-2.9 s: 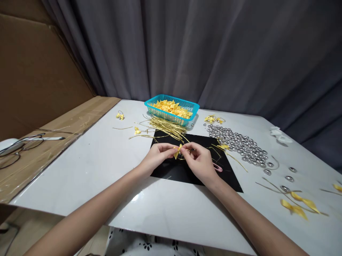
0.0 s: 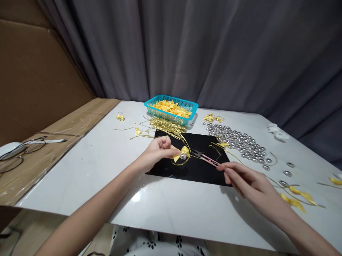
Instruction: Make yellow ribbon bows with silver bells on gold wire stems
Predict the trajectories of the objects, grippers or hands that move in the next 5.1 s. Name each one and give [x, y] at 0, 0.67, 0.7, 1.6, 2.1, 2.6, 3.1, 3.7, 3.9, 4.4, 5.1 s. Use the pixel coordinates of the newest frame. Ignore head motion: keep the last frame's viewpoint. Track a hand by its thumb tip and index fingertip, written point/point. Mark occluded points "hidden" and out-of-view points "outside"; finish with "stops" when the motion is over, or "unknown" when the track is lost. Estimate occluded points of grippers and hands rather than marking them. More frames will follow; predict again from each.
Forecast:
yellow ribbon bow with silver bell and gold wire: [183, 154] [176, 143] [176, 143] [181, 153] [182, 154] [185, 157] [179, 146] [186, 155] [185, 154] [187, 157] [188, 162]
left hand: [181, 152]/[164, 148] [174, 143]/[157, 144] [174, 143]/[157, 145] [181, 151]/[166, 150] [181, 153]/[167, 151] [184, 155]/[167, 152] [178, 144]/[161, 146] [185, 151]/[168, 151] [186, 152]/[168, 151] [187, 155]/[180, 152] [190, 163]/[189, 160]
right hand: [224, 169]/[216, 170] [226, 219]/[204, 217] [226, 218]/[204, 218] [229, 131]/[227, 142] [214, 144]/[214, 154] [208, 147]/[207, 153] [190, 168]/[194, 183] [195, 159]/[197, 173] [214, 153]/[211, 166] [192, 157]/[189, 156] [193, 162]/[193, 164]

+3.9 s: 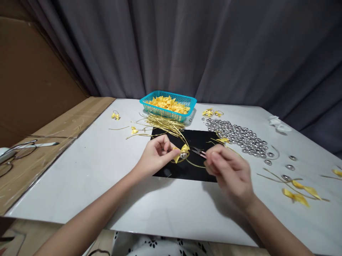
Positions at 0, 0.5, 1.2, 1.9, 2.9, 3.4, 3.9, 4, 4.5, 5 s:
yellow ribbon bow with silver bell and gold wire: [182, 154] [185, 156] [186, 161] [186, 161] [185, 162] [184, 157] [185, 162] [184, 162] [177, 148] [179, 155]
left hand: [184, 151]/[165, 151] [185, 154]/[177, 152] [189, 163]/[187, 160] [187, 159]/[187, 158] [188, 164]/[184, 160] [183, 157]/[177, 156] [185, 162]/[179, 160] [184, 161]/[179, 160] [175, 146]/[171, 147] [179, 156]/[175, 156]
right hand: [214, 152]/[211, 166] [190, 156]/[188, 155] [192, 161]/[192, 164] [192, 160]/[192, 163] [189, 160]/[189, 163] [214, 151]/[221, 164] [240, 128]/[244, 138] [243, 127]/[243, 133] [236, 141]/[229, 131] [242, 141]/[238, 134]

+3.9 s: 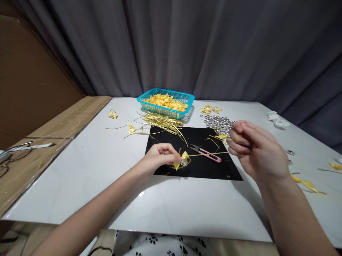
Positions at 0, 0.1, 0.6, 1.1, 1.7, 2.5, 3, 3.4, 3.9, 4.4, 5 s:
yellow ribbon bow with silver bell and gold wire: [182, 160] [181, 159] [174, 146] [176, 153] [173, 144] [181, 155] [176, 146] [178, 149] [182, 155] [182, 158] [183, 158]
left hand: [182, 159]/[177, 158] [182, 159]/[176, 157] [172, 144]/[168, 145] [176, 154]/[172, 154] [171, 142]/[167, 144] [179, 152]/[176, 152] [173, 144]/[169, 144] [175, 147]/[171, 148] [180, 153]/[175, 154] [181, 156]/[175, 156] [182, 158]/[178, 155]
right hand: [237, 124]/[241, 134] [240, 123]/[240, 129] [232, 136]/[225, 126] [239, 137]/[235, 130] [214, 142]/[211, 146] [193, 163]/[195, 175] [200, 152]/[207, 167] [194, 161]/[196, 175] [191, 158]/[191, 171] [190, 162]/[189, 173] [192, 161]/[187, 167]

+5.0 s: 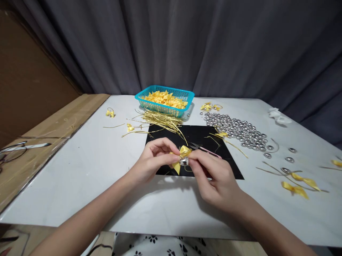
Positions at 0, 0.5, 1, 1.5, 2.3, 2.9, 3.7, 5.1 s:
left hand: [181, 158]/[177, 155] [181, 158]/[177, 155] [183, 160]/[185, 152] [186, 162]/[188, 157] [184, 160]/[186, 156] [183, 159]/[178, 155] [185, 159]/[171, 153] [184, 161]/[173, 157]
right hand: [192, 161]/[186, 168] [191, 162]/[185, 169] [192, 163]/[186, 172] [190, 165]/[187, 175] [186, 163]/[184, 174] [185, 155]/[181, 153] [185, 154]/[182, 153] [237, 125]/[242, 125]

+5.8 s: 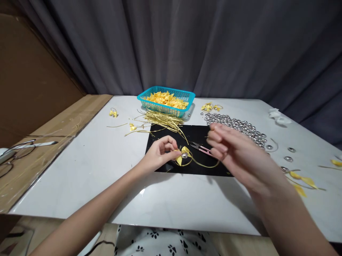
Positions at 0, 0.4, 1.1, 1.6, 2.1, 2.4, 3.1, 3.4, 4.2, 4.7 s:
yellow ribbon bow with silver bell and gold wire: [183, 155] [183, 151] [182, 147] [181, 147] [184, 150] [185, 145] stops
left hand: [183, 152]/[175, 149] [183, 149]/[176, 146] [180, 146]/[172, 140] [180, 148]/[172, 143] [182, 148]/[177, 145] [184, 152]/[180, 146] [182, 149]/[182, 148] [183, 148]/[185, 152] [185, 150]/[181, 153] [184, 149]/[182, 150]
right hand: [212, 127]/[218, 132] [192, 146]/[192, 148] [187, 155]/[186, 158] [192, 153]/[193, 157] [191, 151]/[191, 155] [190, 147]/[190, 151] [187, 148]/[188, 151] [186, 147]/[187, 150] [186, 147]/[187, 150] [195, 148]/[193, 149]

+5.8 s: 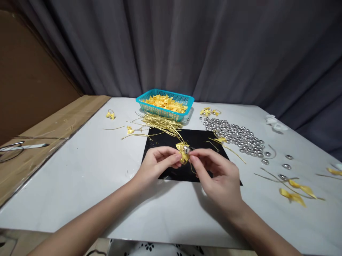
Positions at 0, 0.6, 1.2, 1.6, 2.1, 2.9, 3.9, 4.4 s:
left hand: [183, 155]/[183, 157] [183, 156]/[184, 161] [183, 158]/[182, 162] [182, 157]/[182, 161] [183, 159]/[182, 164] [185, 162]/[180, 168] [183, 162]/[181, 167] [182, 160]/[180, 168]
right hand: [191, 158]/[188, 158] [196, 161]/[191, 160] [195, 161]/[190, 161] [189, 161]/[188, 162] [189, 165]/[188, 165] [188, 164]/[187, 165] [187, 166]/[184, 166] [187, 167]/[184, 166]

